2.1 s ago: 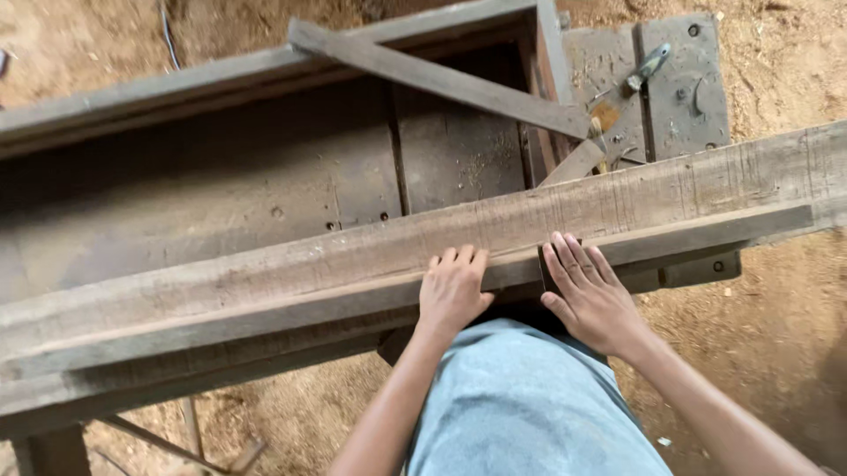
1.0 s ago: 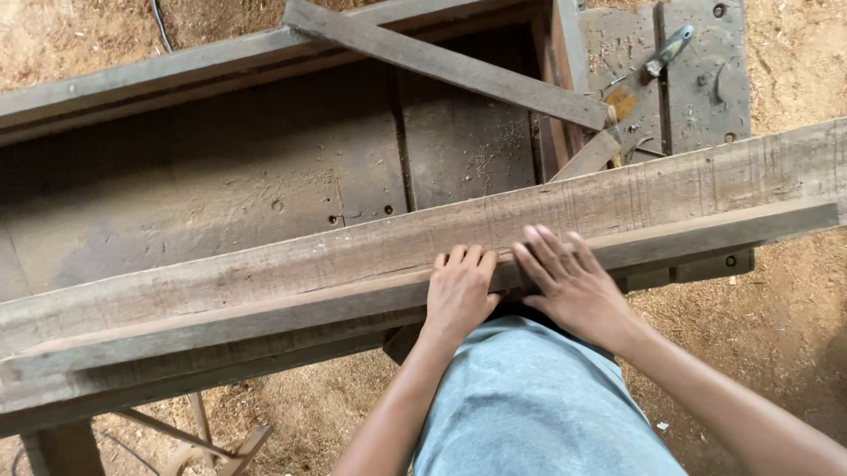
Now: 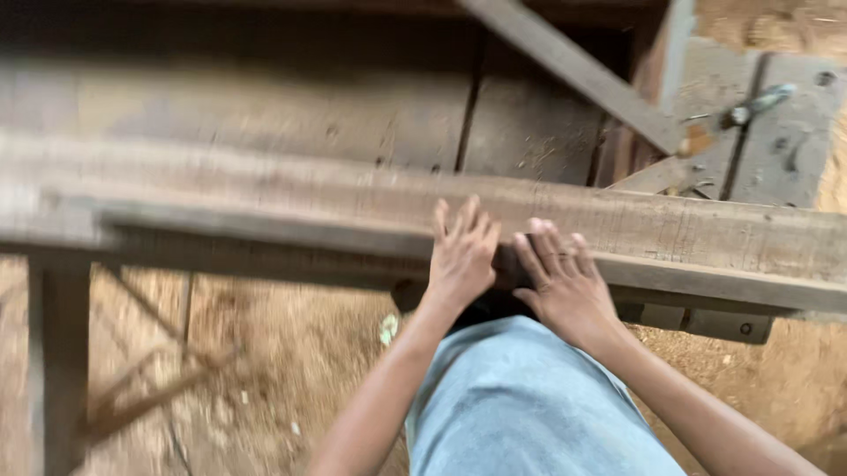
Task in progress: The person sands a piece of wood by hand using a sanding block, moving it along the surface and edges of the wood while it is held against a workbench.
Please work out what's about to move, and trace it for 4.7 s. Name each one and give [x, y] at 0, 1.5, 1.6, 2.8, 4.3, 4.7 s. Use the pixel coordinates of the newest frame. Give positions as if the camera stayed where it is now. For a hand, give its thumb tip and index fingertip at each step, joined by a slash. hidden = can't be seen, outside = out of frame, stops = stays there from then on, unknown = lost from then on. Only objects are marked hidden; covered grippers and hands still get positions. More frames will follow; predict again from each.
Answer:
long narrow wooden strip: [457, 249] [438, 250] [442, 253] [452, 250] stops
dark sanding block: [527, 264] [462, 263] [461, 258] [489, 258] stops
left hand: [486, 262]/[494, 230] [426, 258]/[438, 236] [424, 261]/[435, 238] [420, 264]/[431, 228] stops
right hand: [511, 295]/[518, 234] [424, 297]/[464, 225] [426, 288]/[464, 219] [469, 285]/[480, 220] [480, 282]/[492, 233] [451, 299]/[488, 225]

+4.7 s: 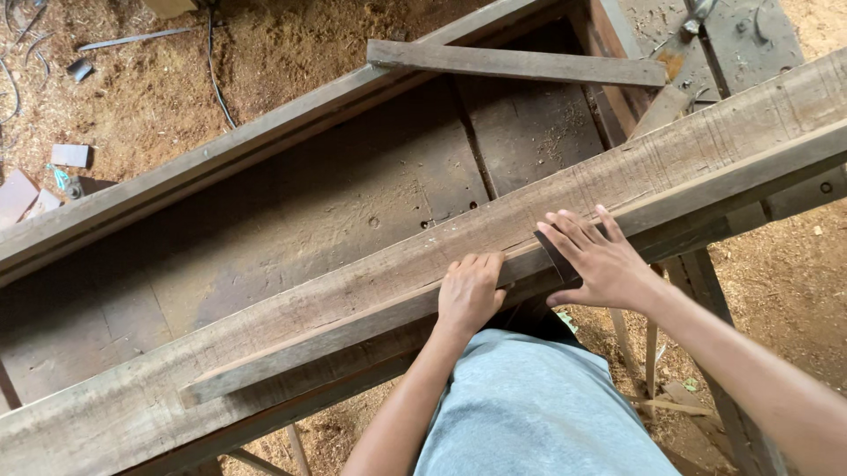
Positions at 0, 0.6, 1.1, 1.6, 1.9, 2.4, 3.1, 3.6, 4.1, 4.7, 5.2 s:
long narrow wooden strip: [532, 259] [539, 255] [539, 255] [547, 251] [550, 248] [549, 255] [542, 261] [548, 260] [547, 264] [529, 270] [469, 296]
dark sanding block: [562, 254] [566, 248] [563, 244] [524, 256] [521, 256] [511, 268] [507, 273] [499, 280] [479, 288] [437, 301] [395, 319]
left hand: [501, 290]/[499, 259] [501, 289]/[498, 260] [501, 289]/[498, 261] [495, 288]/[491, 256] [473, 300]/[459, 265] [481, 306]/[469, 280] [460, 318]/[446, 294] [458, 317]/[448, 295] [435, 326]/[418, 292] [404, 342]/[388, 308] [360, 367]/[342, 324]
right hand: [551, 305]/[543, 225] [569, 260]/[545, 218] [559, 270]/[536, 219] [532, 275]/[510, 229] [520, 279]/[498, 234] [514, 292]/[494, 247] [506, 297]/[485, 252] [502, 302]/[477, 261] [473, 308]/[452, 266] [436, 327]/[415, 287] [399, 340]/[376, 300]

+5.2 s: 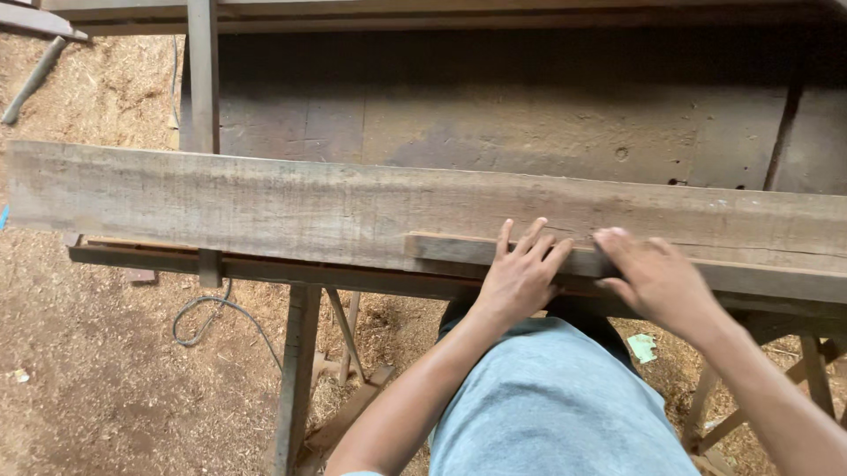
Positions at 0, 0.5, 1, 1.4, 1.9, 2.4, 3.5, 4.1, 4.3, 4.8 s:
long narrow wooden strip: [774, 282] [790, 282] [766, 277] [714, 271] [816, 275] [843, 298] [805, 289] [808, 289] [808, 292] [819, 288]
dark sanding block: [611, 260] [568, 259] [556, 258] [512, 258] [458, 246] [488, 256] [607, 268] [661, 275] [613, 269] [697, 277]
left hand: [554, 287]/[565, 238] [519, 276]/[533, 235] [508, 289]/[500, 228] [455, 285]/[452, 217] [418, 235]/[447, 204] [448, 239]/[461, 222] [532, 250]/[528, 235] [570, 261]/[566, 247] [583, 266]/[582, 251] [636, 263]/[632, 247]
right hand: [603, 283]/[599, 233] [565, 280]/[563, 233] [540, 281]/[539, 233] [499, 279]/[502, 228] [430, 256]/[456, 214] [463, 257]/[488, 221] [554, 266]/[598, 228] [602, 271]/[644, 237] [596, 279]/[630, 242] [667, 281]/[705, 240]

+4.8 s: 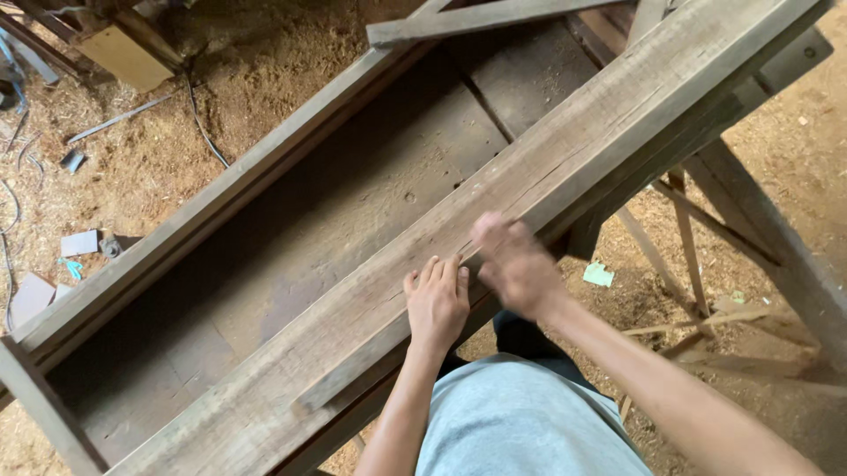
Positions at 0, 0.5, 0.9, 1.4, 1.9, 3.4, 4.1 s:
long narrow wooden strip: [569, 189] [584, 177] [588, 176] [581, 180] [587, 169] [625, 142] [624, 145]
dark sanding block: [500, 247] [538, 203] [534, 212] [591, 175] [632, 135] [742, 47] [743, 48]
left hand: [464, 269]/[457, 258] [471, 244]/[462, 246] [509, 235]/[498, 228] [539, 213]/[529, 206] [562, 170]/[549, 177] [658, 128]/[636, 120] [696, 89]/[677, 89]
right hand: [486, 266]/[481, 221] [512, 239]/[506, 194] [527, 227]/[518, 184] [564, 191]/[558, 160] [605, 155]/[599, 122] [704, 86]/[700, 46] [749, 41]/[726, 25]

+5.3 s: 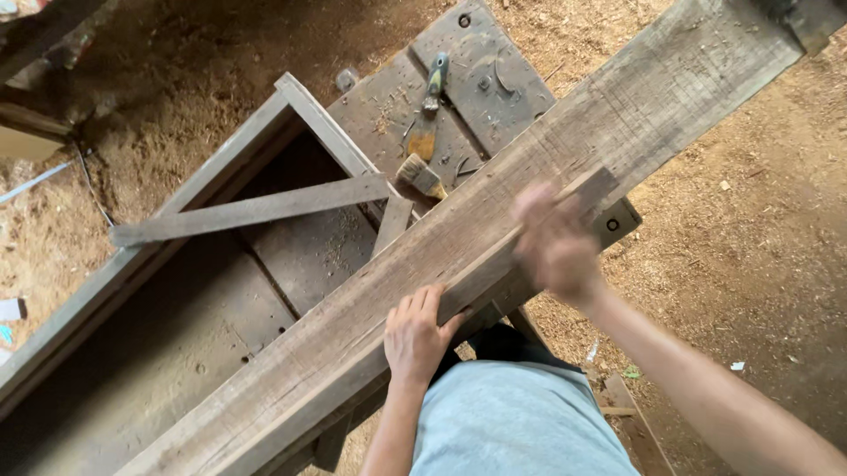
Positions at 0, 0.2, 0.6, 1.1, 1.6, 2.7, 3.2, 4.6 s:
long narrow wooden strip: [364, 370] [365, 368] [369, 364] [378, 350] [405, 333] [401, 335] [396, 324] [395, 326]
dark sanding block: [545, 225] [569, 201] [564, 208] [589, 191] [613, 190] [595, 198] [587, 186] [581, 185]
left hand: [462, 318]/[440, 289] [470, 314]/[444, 284] [533, 276]/[520, 222] [523, 263]/[524, 218] [527, 262]/[526, 215] [519, 265]/[524, 215] [519, 253]/[515, 208] [515, 252]/[512, 210]
right hand: [529, 236]/[522, 205] [532, 224]/[527, 190] [553, 209]/[544, 183] [558, 199]/[550, 178] [570, 200]/[587, 152] [553, 215]/[575, 170] [552, 209]/[563, 159] [538, 215]/[540, 170]

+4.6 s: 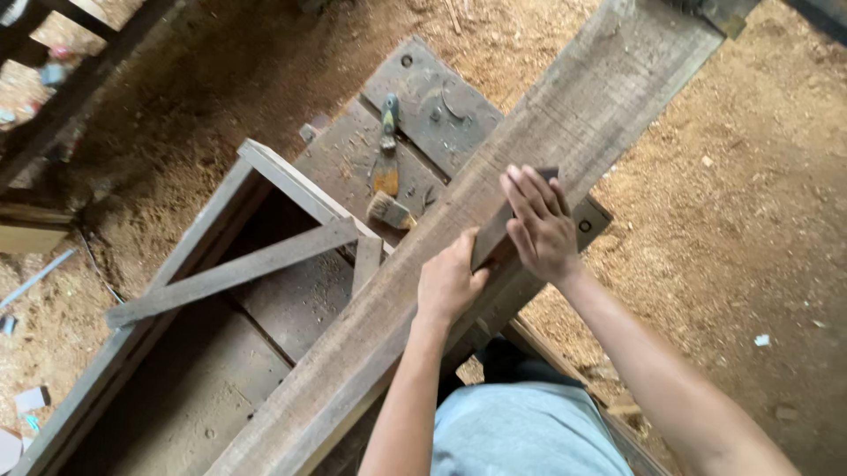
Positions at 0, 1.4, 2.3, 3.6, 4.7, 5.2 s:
long narrow wooden strip: [381, 364] [380, 370] [378, 388] [385, 384] [369, 373] [369, 371]
dark sanding block: [532, 198] [551, 181] [564, 193] [541, 212] [527, 208] [510, 224]
right hand: [496, 233]/[492, 189] [528, 167]/[528, 151] [558, 186]/[577, 164] [518, 202]/[566, 172] [503, 231]/[499, 187] [500, 229]/[501, 181]

